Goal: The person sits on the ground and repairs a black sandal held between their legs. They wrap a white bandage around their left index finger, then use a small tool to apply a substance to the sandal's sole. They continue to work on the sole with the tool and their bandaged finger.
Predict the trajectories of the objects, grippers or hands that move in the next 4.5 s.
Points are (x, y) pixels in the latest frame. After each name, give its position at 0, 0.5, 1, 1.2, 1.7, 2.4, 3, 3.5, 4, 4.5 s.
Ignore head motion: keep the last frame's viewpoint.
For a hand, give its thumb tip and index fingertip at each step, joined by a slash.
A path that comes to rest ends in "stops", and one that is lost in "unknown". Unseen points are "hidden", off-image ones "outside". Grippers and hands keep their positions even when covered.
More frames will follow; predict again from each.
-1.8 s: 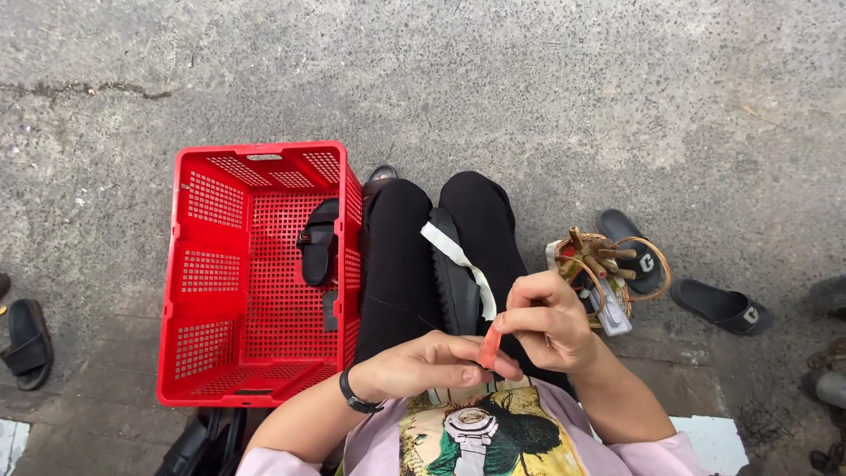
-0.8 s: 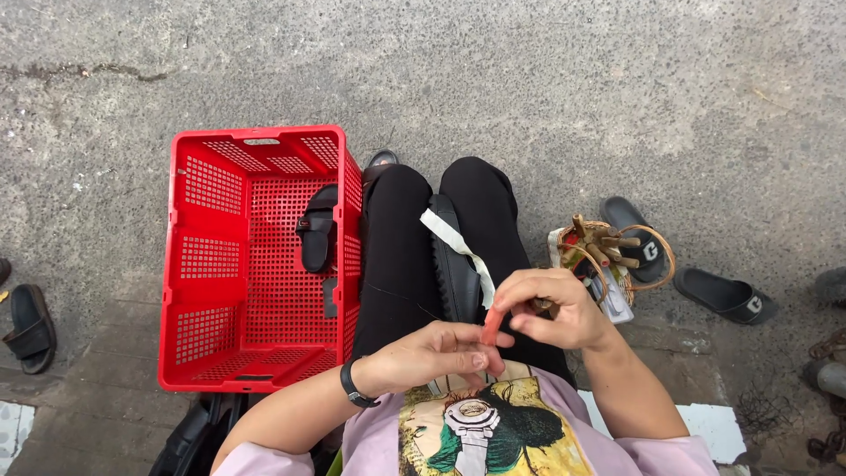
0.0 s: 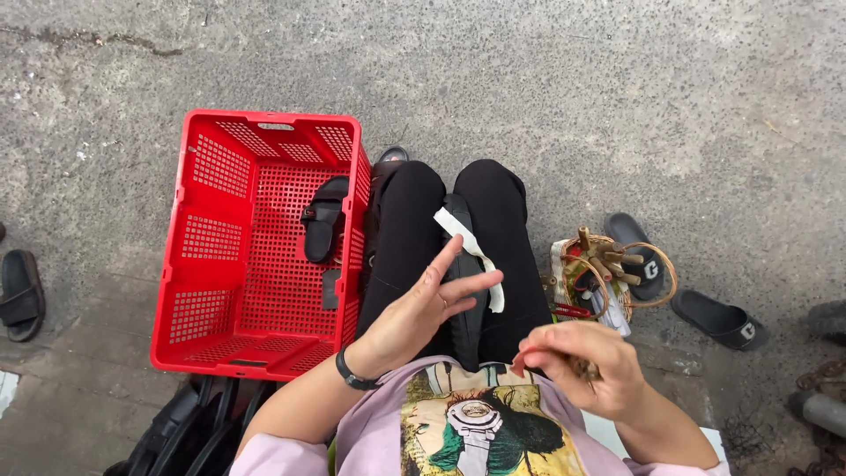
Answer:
orange-red bandage strip: (520, 362) (503, 319) (501, 313) (498, 307) (485, 299) (488, 359) (483, 340) (498, 347) (502, 348) hidden
wooden-handled awl: (582, 368) (552, 330) (540, 317) (533, 310) (586, 296) (541, 348) (535, 337) (549, 344) (554, 351) (548, 333)
left hand: (433, 271)/(458, 236) (486, 333)/(481, 245) (488, 338)/(485, 246) (488, 338)/(482, 247) (479, 324)/(473, 251) (472, 344)/(473, 301) (485, 342)/(469, 285) (488, 354)/(483, 284) (491, 354)/(478, 285) (501, 356)/(497, 307)
right hand: (532, 362)/(543, 338) (508, 315)/(516, 291) (499, 305)/(497, 276) (501, 304)/(495, 263) (540, 288)/(541, 279) (505, 336)/(507, 328) (500, 330)/(501, 319) (508, 332)/(509, 320) (517, 342)/(503, 345) (505, 334)/(506, 327)

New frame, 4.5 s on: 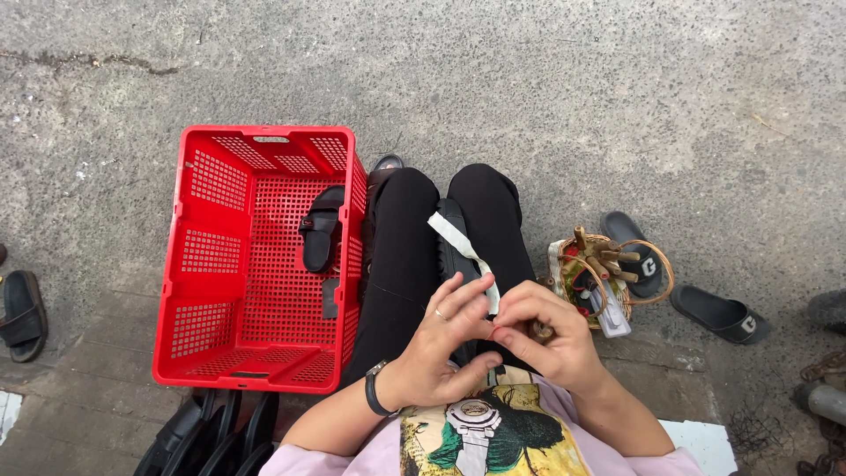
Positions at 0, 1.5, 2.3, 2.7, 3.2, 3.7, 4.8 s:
orange-red bandage strip: hidden (455, 260) (434, 229) (425, 229) (430, 239) (435, 248) (476, 266)
wooden-handled awl: (541, 331) (539, 310) hidden hidden hidden hidden (566, 281)
left hand: (496, 355)/(489, 306) (477, 343)/(489, 277) (427, 269)/(416, 236) (425, 263)/(405, 205) (430, 283)/(428, 310) (449, 265)/(460, 244) (485, 322)/(495, 276)
right hand: (499, 332)/(500, 326) (505, 305)/(524, 278) (661, 274)/(668, 265) (605, 296)/(605, 292) (590, 291)/(597, 291) (603, 294)/(609, 294) (535, 278)/(533, 263)

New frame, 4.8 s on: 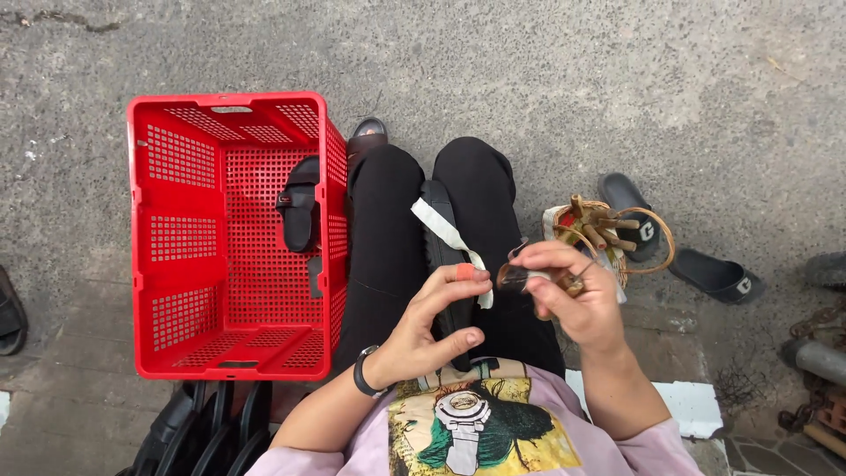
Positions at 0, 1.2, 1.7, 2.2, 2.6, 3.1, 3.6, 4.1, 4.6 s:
orange-red bandage strip: (467, 272) hidden hidden (439, 221) (450, 230) (464, 241) (478, 253) (457, 303) hidden
white tape strip: (460, 245) (460, 245) (460, 245) (460, 245) (460, 245) (460, 245) (487, 290) (490, 286) (483, 299)
wooden-handled awl: (568, 283) hidden (550, 255) (527, 258) (640, 212) (536, 288) (557, 307) (571, 295) (589, 279)
black and white finger guard: (521, 279) (463, 317) (378, 232) (409, 220) (358, 212) (379, 231) (466, 278) (449, 285) (449, 281)
left hand: (479, 337)/(489, 282) (479, 342)/(472, 320) (416, 250)/(397, 215) (458, 255)/(431, 196) (397, 236)/(378, 196) (415, 246)/(399, 209) (495, 288)/(492, 256) (483, 327)/(478, 285) (465, 309)/(477, 297)
right hand: (533, 279)/(531, 262) (488, 325)/(473, 299) (511, 247)/(528, 193) (489, 268)/(490, 203) (604, 186)/(613, 162) (498, 286)/(504, 268) (526, 285)/(515, 287) (553, 273)/(535, 277) (546, 257)/(536, 257)

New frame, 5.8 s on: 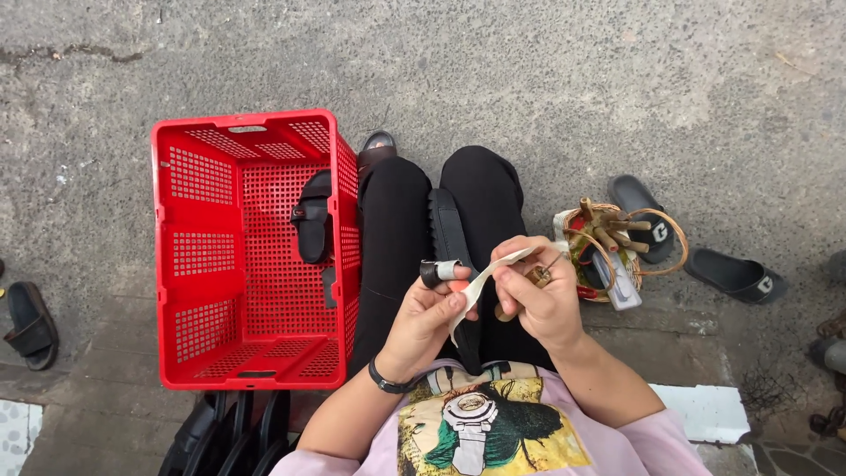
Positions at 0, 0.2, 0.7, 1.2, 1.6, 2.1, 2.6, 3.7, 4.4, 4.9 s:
orange-red bandage strip: (457, 286) (457, 283) (455, 276) (441, 271) (454, 284) (448, 277) (428, 264) hidden (450, 279) (457, 285)
white tape strip: (486, 272) (495, 264) (502, 258) (466, 289) (469, 282) (469, 277) (455, 269) (462, 271) (458, 258) (458, 274)
wooden-handled awl: (537, 278) (540, 280) (528, 282) (526, 303) (516, 316) (510, 302) (535, 300) (514, 310) (540, 299) (520, 310)
black and white finger guard: (438, 272) (419, 288) (453, 311) (396, 269) (415, 297) (420, 301) (400, 283) (422, 304) (406, 293) (431, 312)
left hand: (462, 296)/(466, 270) (484, 306)/(439, 265) (473, 287)/(464, 278) (462, 292)/(421, 235) (467, 298)/(436, 262) (471, 295)/(439, 267) (451, 281)/(412, 246) (474, 302)/(446, 267) (462, 295)/(422, 257) (472, 299)/(454, 270)
right hand: (499, 272)/(503, 254) (504, 268)/(514, 238) (487, 274)/(505, 233) (477, 302)/(500, 244) (480, 291)/(492, 253) (486, 283)/(514, 246) (486, 296)/(513, 244) (487, 287)/(512, 255) (498, 286)/(531, 231) (487, 292)/(529, 246)

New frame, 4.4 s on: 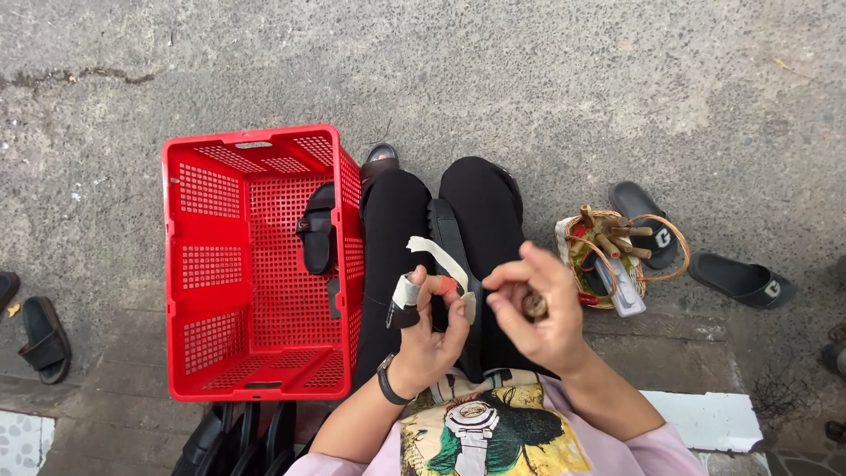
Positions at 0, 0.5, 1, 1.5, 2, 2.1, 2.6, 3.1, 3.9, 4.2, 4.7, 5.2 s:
orange-red bandage strip: (447, 287) (454, 293) (461, 300) (452, 285) (450, 287) (449, 290) (438, 275) (426, 259) (420, 260) (448, 261) (456, 275) (455, 280)
white tape strip: (452, 267) (449, 281) (485, 314) (466, 270) (450, 269) (450, 276) (449, 291) (457, 287) (457, 288) (473, 292) (470, 273) (474, 271)
wooden-handled awl: (534, 305) (514, 317) (516, 292) (514, 309) (508, 322) (508, 322) (506, 305) (516, 292) (559, 299) (531, 295) (528, 301) (522, 303)
black and white finger guard: (404, 301) (429, 320) (413, 314) (409, 284) (402, 300) (402, 301) (409, 315) (393, 279) (368, 253) (404, 252) (419, 280) (420, 301)
left hand: (460, 303)/(418, 267) (469, 306)/(449, 278) (463, 325)/(451, 289) (473, 303)/(434, 256) (465, 299)/(417, 264) (465, 298)/(420, 265) (461, 314)/(430, 285) (458, 294)/(410, 243) (441, 282)/(393, 227) (475, 300)/(426, 226) (473, 291)/(439, 245) (464, 293)/(444, 259)
right hand: (494, 294)/(523, 240) (483, 299)/(521, 254) (488, 299)/(496, 244) (484, 302)/(502, 249) (477, 295)/(490, 260) (479, 292)/(490, 258) (479, 302)/(503, 257) (493, 298)/(496, 243) (517, 295)/(531, 232) (494, 291)/(505, 240) (487, 289)/(514, 238) (485, 295)/(511, 237)

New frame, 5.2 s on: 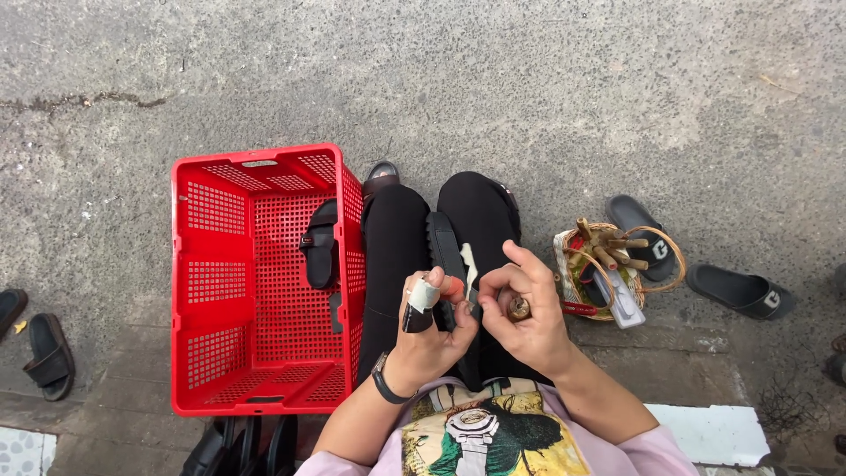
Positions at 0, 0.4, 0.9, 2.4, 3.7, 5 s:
orange-red bandage strip: (452, 286) (451, 288) (451, 291) (452, 294) (465, 282) (423, 285)
white tape strip: (471, 276) (476, 280) (475, 289) (490, 313) (471, 304) (455, 332)
wooden-handled awl: (517, 307) (520, 309) (524, 309) (522, 326) (527, 321) (521, 341)
black and white finger guard: (419, 305) (432, 310) (403, 305) (409, 307) (409, 285) (406, 308)
left hand: (462, 298)/(442, 264) (468, 299)/(455, 273) (458, 313)/(422, 279) (457, 319)/(431, 279) (458, 302)/(436, 259) (438, 297)/(438, 292)
right hand: (482, 300)/(505, 244) (480, 304)/(508, 242) (487, 307)/(517, 257) (481, 315)/(525, 257) (498, 336)/(482, 242) (484, 360)/(463, 279)

